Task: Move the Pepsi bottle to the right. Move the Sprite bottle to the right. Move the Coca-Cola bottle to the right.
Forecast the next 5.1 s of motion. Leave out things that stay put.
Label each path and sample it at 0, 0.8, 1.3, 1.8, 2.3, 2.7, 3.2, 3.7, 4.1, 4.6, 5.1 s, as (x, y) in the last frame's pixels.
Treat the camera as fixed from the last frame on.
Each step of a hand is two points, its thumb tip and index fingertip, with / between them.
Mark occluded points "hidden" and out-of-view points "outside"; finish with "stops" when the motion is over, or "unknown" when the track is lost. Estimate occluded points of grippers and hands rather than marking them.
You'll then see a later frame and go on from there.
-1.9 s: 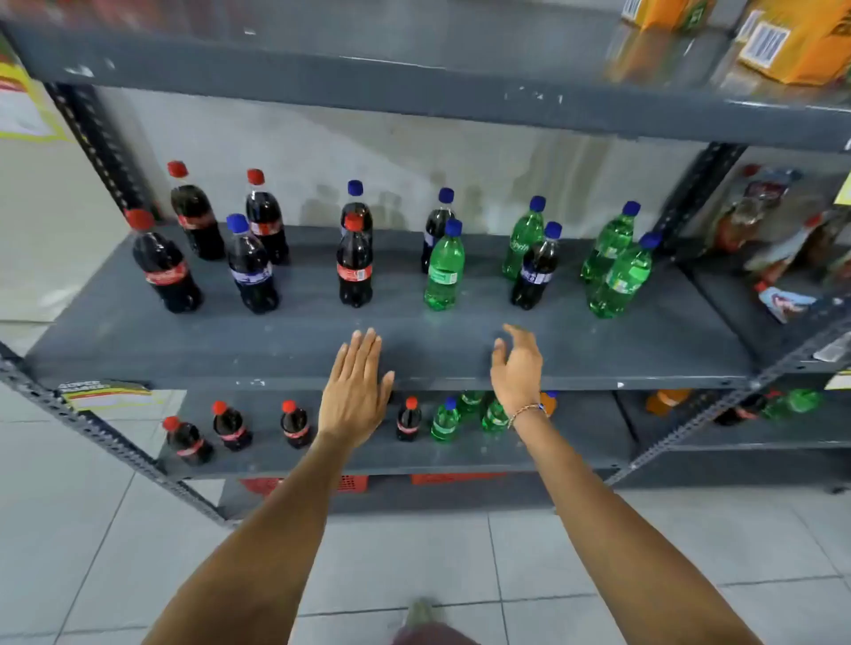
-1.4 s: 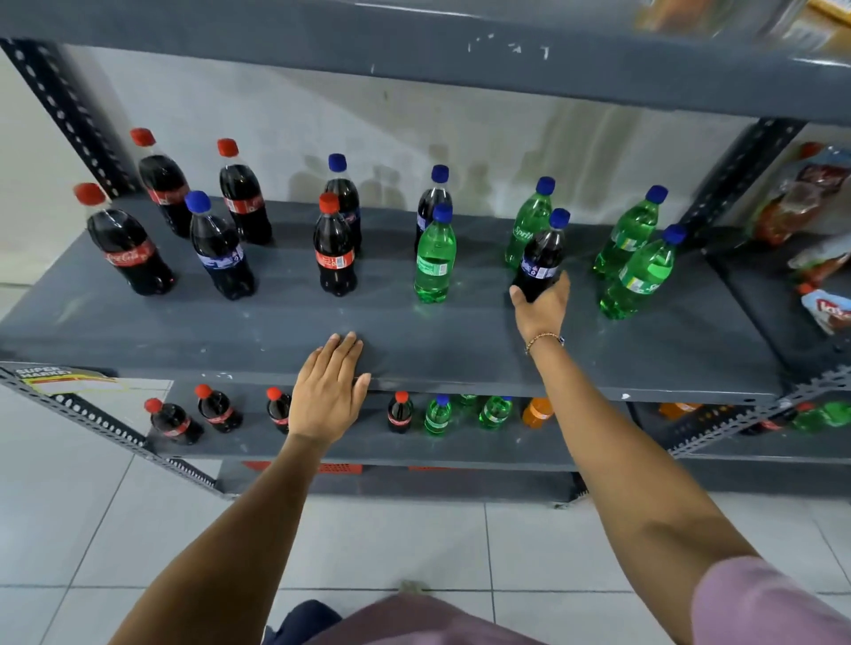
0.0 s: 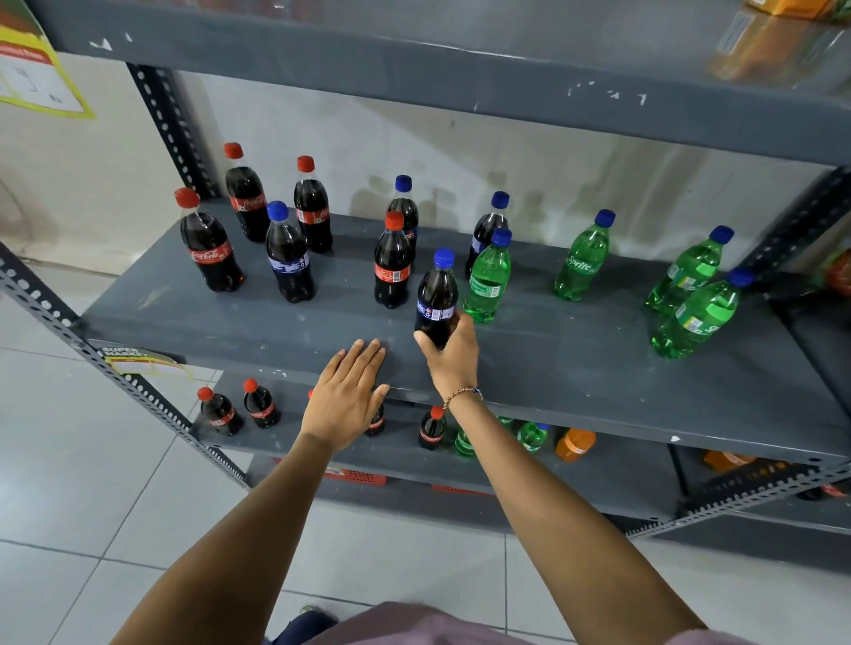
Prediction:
Pepsi bottle with blue cap: (436, 301) (436, 302) (436, 302) (436, 302) (436, 302) (437, 302) (484, 285) stops
green Sprite bottle: (488, 279) (490, 284) (558, 292) (590, 298) stops
Coca-Cola bottle with red cap: (391, 265) (391, 265) (391, 265) (391, 265) (391, 265) (391, 265) (391, 265) (391, 265) (391, 265) (393, 262) (309, 292)
left hand: (383, 382)/(374, 354) (384, 379)/(372, 355) (384, 378)/(373, 354) (385, 380)/(373, 355) (385, 380)/(373, 355) (384, 379)/(373, 355) (384, 380)/(374, 354) (384, 381)/(374, 355) (305, 371)/(298, 340) (227, 356)/(221, 328) (224, 357)/(222, 331)
right hand: (420, 336)/(449, 318) (474, 321)/(492, 294) (536, 325)/(559, 306) (562, 329)/(591, 313) (449, 351)/(470, 321) (423, 341)/(446, 318) (465, 323)/(485, 308) (464, 330)/(514, 306) (392, 336)/(408, 311) (371, 293)/(402, 276) (282, 322)/(317, 304)

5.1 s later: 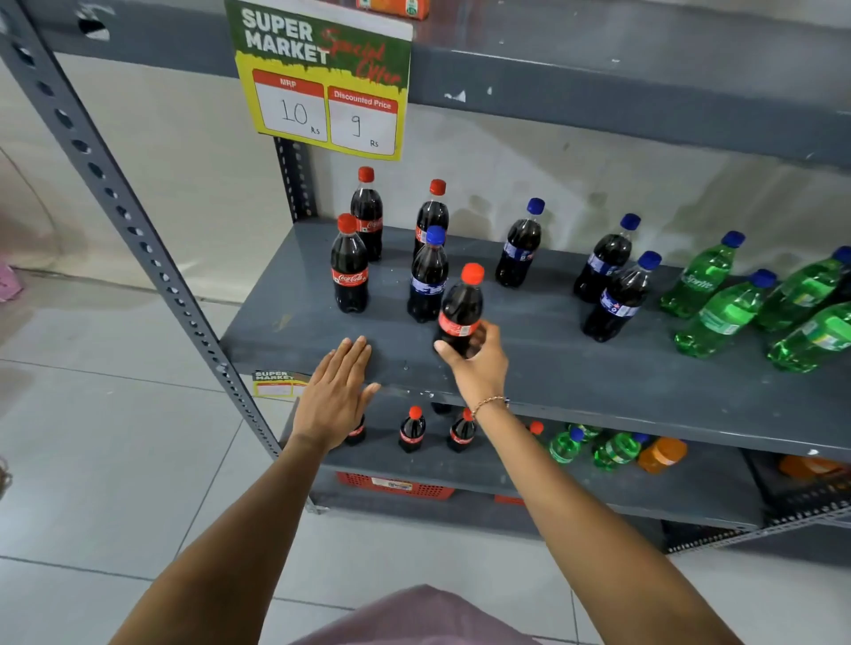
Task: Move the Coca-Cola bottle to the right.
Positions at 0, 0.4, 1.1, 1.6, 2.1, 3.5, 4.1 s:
Coca-Cola bottle with red cap: (459, 314) (407, 316) (407, 316) (407, 316) (407, 316) (425, 285) (426, 275)
Pepsi bottle with blue cap: (428, 278) (428, 278) (438, 274) (513, 287) (526, 285) stops
left hand: (375, 379)/(358, 353) (375, 380)/(359, 352) (376, 378)/(360, 352) (376, 381)/(361, 351) (377, 381)/(361, 349) (377, 380)/(361, 350) (372, 359)/(369, 350)
right hand: (439, 344)/(467, 325) (400, 360)/(417, 323) (429, 315)/(445, 288) (496, 318)/(521, 294) (508, 316)/(537, 294) (413, 330)/(432, 303) (425, 324)/(444, 301)

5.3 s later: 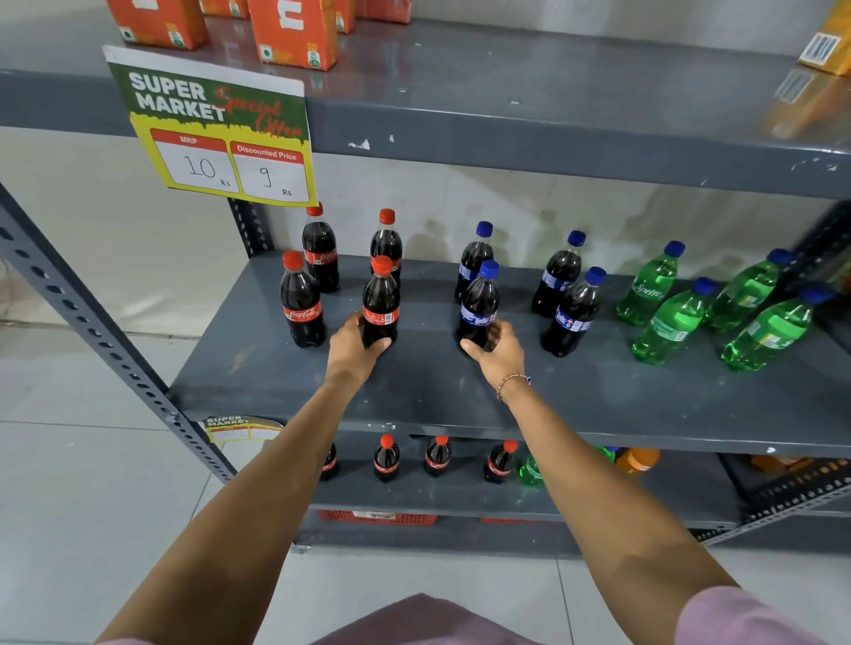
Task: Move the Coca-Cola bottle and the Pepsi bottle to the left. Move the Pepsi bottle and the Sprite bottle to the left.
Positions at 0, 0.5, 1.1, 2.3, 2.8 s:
left hand: (387, 342)/(360, 320) (476, 353)/(439, 317) (483, 338)/(462, 321) (579, 339)/(554, 322) (570, 343)/(537, 317)
right hand: (462, 344)/(486, 324) (560, 350)/(572, 354) (560, 346)/(580, 331) (654, 354)/(677, 340) (662, 366)/(688, 344)

